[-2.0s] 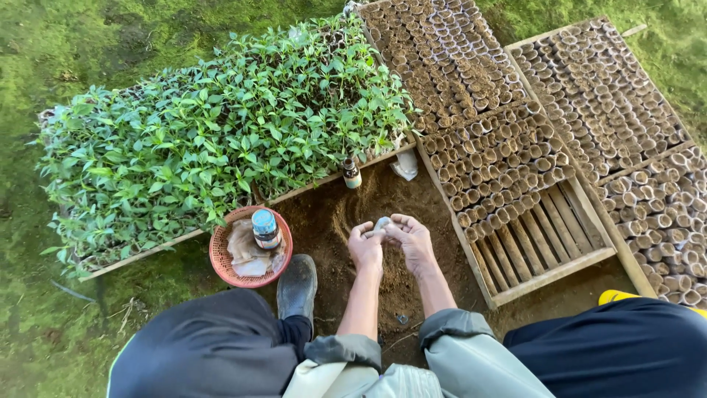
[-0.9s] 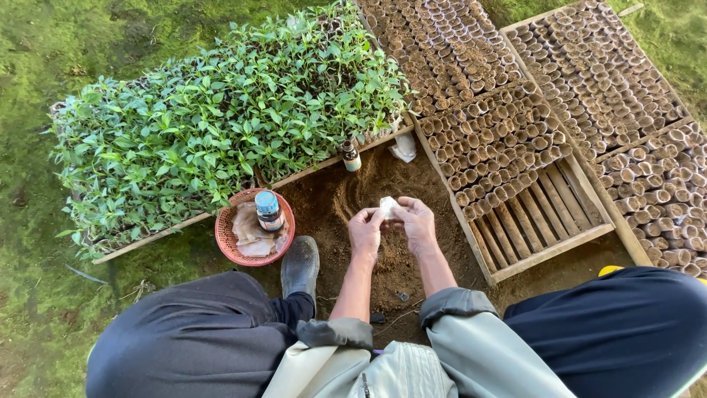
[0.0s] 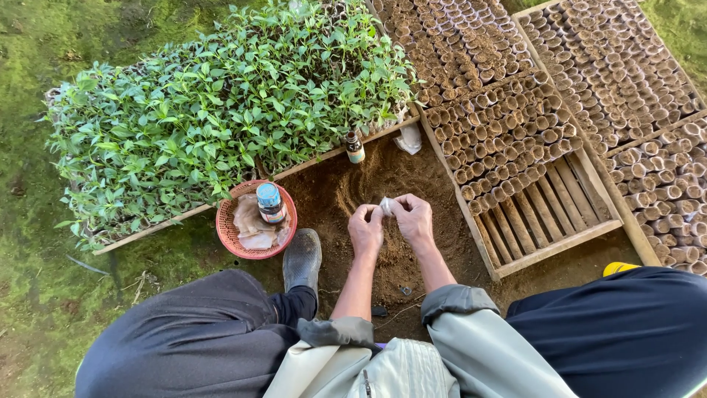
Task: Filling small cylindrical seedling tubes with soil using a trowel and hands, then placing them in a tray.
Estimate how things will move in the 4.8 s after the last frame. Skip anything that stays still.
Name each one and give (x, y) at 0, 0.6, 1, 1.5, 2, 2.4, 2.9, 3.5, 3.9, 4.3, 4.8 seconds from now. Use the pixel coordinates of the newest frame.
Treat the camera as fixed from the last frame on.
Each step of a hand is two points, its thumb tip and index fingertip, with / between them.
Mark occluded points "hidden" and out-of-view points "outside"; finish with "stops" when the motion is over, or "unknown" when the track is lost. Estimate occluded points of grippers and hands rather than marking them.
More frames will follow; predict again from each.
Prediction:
small white plastic seedling tube: (387, 207) (386, 205) (385, 204) (381, 201) (367, 190) (366, 187) (370, 185) (383, 202) (378, 206) stops
left hand: (380, 213)/(382, 212) (382, 212)/(383, 211) (385, 211)/(383, 206) (377, 205)/(378, 205) (361, 199)/(362, 196) (360, 195)/(361, 193) (365, 194)/(365, 192) (378, 207)/(380, 205) (372, 211)/(374, 209) (373, 213)/(375, 210) (378, 208)/(379, 209)
right hand: (388, 203)/(390, 206) (391, 209)/(392, 207) (388, 210)/(385, 210) (387, 203)/(389, 204) (371, 239)/(387, 206) (372, 209)/(369, 184) (393, 187)/(397, 190) (387, 207)/(387, 203) (384, 207)/(386, 204) (383, 214)/(382, 213) (385, 211)/(383, 211)

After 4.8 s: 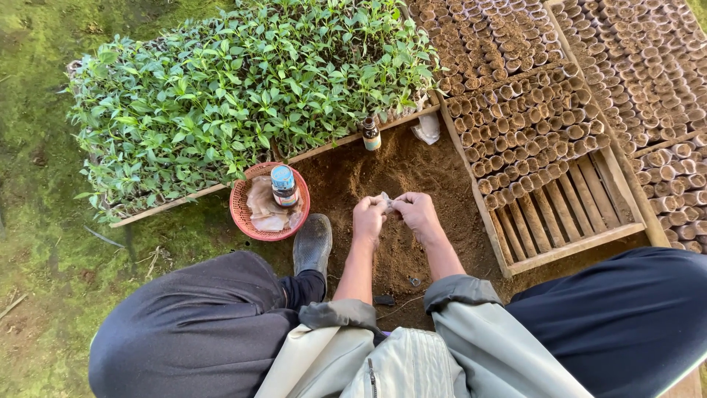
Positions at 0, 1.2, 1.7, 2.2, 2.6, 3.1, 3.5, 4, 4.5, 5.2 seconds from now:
small white plastic seedling tube: (384, 202) (381, 198) (383, 198) (385, 197) (388, 200) (389, 203) (380, 203) (380, 201) (366, 196) (365, 189)
left hand: (386, 202)/(387, 203) (385, 204)/(385, 203) (388, 204)/(388, 204) (389, 200)/(387, 202) (387, 200)/(384, 202) (385, 199)/(385, 198) (377, 199)/(377, 197) (380, 195)/(379, 193) (355, 192)/(357, 184) (355, 190)/(362, 184)
right hand: (393, 205)/(391, 205) (395, 196)/(391, 193) (397, 195)/(392, 192) (399, 206)/(401, 195) (394, 208)/(392, 204) (395, 203)/(394, 202) (383, 212)/(382, 197) (381, 210)/(383, 205) (378, 199)/(382, 180) (386, 224)/(385, 223)

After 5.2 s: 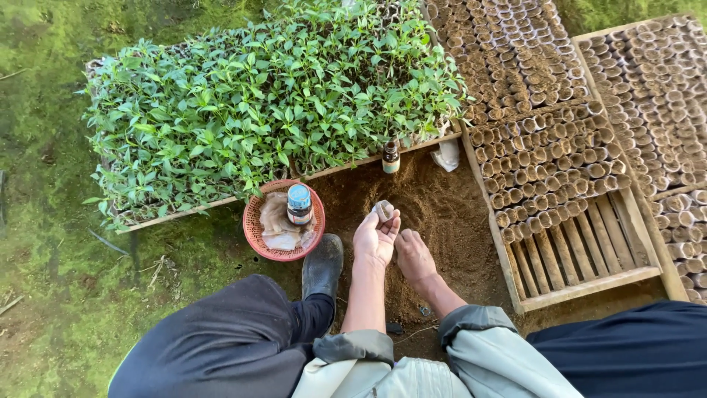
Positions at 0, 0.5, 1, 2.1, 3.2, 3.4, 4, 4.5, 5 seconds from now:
small white plastic seedling tube: (383, 211) (390, 213) (390, 216) (387, 215) (378, 206) (378, 208) (392, 218) (399, 217) (400, 217)
left hand: (372, 212)/(380, 207) (378, 213)/(385, 210) (380, 215)/(385, 211) (378, 213)/(383, 210) (363, 204)/(378, 202) (364, 204)/(380, 205) (373, 208)/(384, 214) (381, 207)/(392, 212) (384, 207)/(395, 212)
right hand: (400, 247)/(399, 246) (416, 208)/(410, 203) (406, 210)/(400, 203) (417, 208)/(421, 201) (393, 202)/(398, 199) (403, 215)/(403, 220) (404, 220)/(408, 223) (415, 206)/(409, 204) (412, 210)/(405, 207)

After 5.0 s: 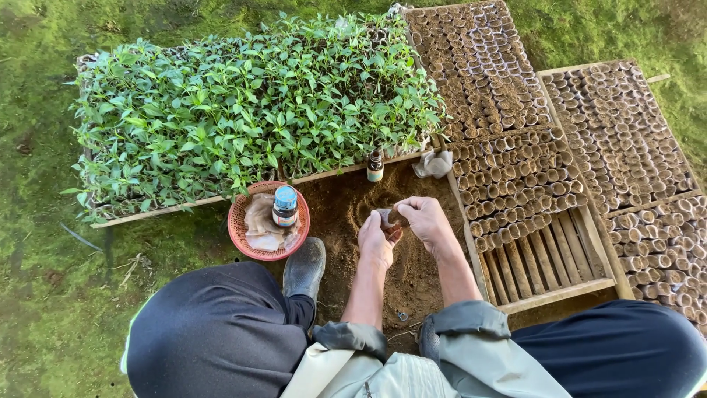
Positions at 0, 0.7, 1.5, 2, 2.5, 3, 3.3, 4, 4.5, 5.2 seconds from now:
small white plastic seedling tube: (387, 220) (386, 220) (386, 218) (369, 214) (369, 210) (370, 212) (374, 211) (389, 217) (417, 223) (560, 211)
left hand: (371, 210)/(381, 215) (370, 213)/(380, 215) (374, 208)/(386, 210) (354, 208)/(364, 206) (352, 206)/(364, 203) (355, 205)/(366, 203) (364, 204)/(375, 201) (362, 205)/(389, 208) (403, 205)/(416, 215) (483, 237)/(457, 214)
right hand: (399, 209)/(393, 207) (395, 214)/(395, 208) (386, 213)/(389, 207) (381, 252)/(386, 231) (385, 231)/(385, 226) (387, 201)/(388, 196) (375, 204)/(378, 202) (382, 217)/(389, 210) (414, 219)/(419, 213) (550, 212)/(554, 208)

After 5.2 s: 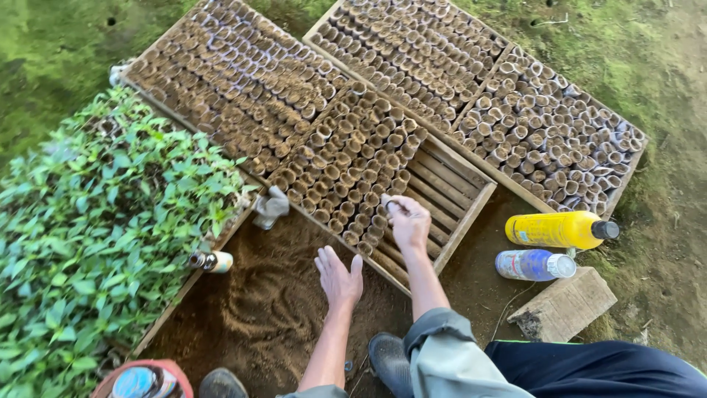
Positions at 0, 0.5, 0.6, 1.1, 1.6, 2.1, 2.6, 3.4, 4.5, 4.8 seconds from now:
small white plastic seedling tube: (391, 205) (417, 173) (414, 173) (412, 172) (414, 172) (415, 171) (413, 170) (414, 164) stops
small white plastic seedling tube: hidden hidden hidden hidden hidden hidden hidden hidden (278, 247) (273, 294)
left hand: (360, 257)/(328, 248) (366, 267)/(330, 247) (367, 268)/(330, 248) (362, 279)/(330, 248) (364, 276)/(331, 248) (366, 275)/(331, 247) (367, 275)/(331, 248) (270, 300)/(292, 310) (258, 320)/(263, 314) (268, 322)/(273, 318)
right hand: (389, 204)/(389, 198) (416, 168)/(413, 164) (414, 168)/(411, 165) (411, 167)/(409, 162) (415, 168)/(415, 162) (414, 166)/(413, 164) (419, 170)/(423, 167) (288, 275)/(297, 279) (266, 247)/(274, 248) (276, 285)/(279, 293)

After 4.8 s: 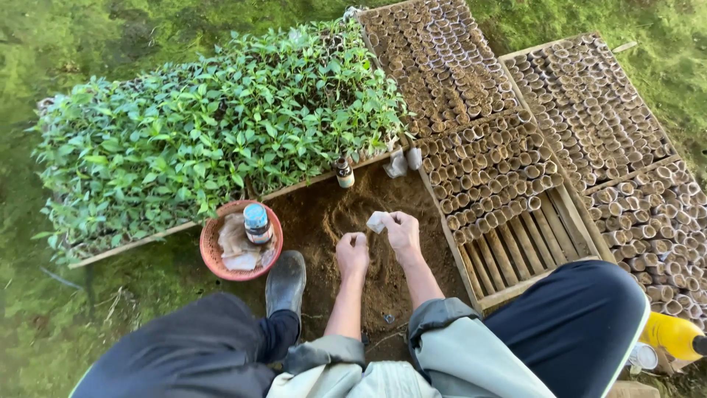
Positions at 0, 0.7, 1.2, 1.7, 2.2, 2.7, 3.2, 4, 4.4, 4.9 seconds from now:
small white plastic seedling tube: (378, 221) (378, 240) (372, 242) (370, 248) (371, 249) (349, 236) (344, 234) (349, 236) (353, 238) (355, 239)
left hand: (363, 238)/(366, 239) (376, 239)/(376, 244) (370, 246)/(370, 247) (374, 248)/(374, 248) (369, 249)/(368, 249) (345, 238)/(344, 238) (340, 237)/(341, 238) (350, 237)/(350, 238) (354, 239)/(357, 240) (357, 240)/(358, 239)
right hand: (385, 216)/(383, 224) (388, 225)/(384, 236) (375, 235)/(382, 231) (374, 247)/(376, 245) (376, 250)/(374, 249) (373, 254)/(388, 256) (347, 248)/(362, 241) (356, 228)/(354, 226) (359, 233)/(355, 230) (366, 241)/(357, 229)

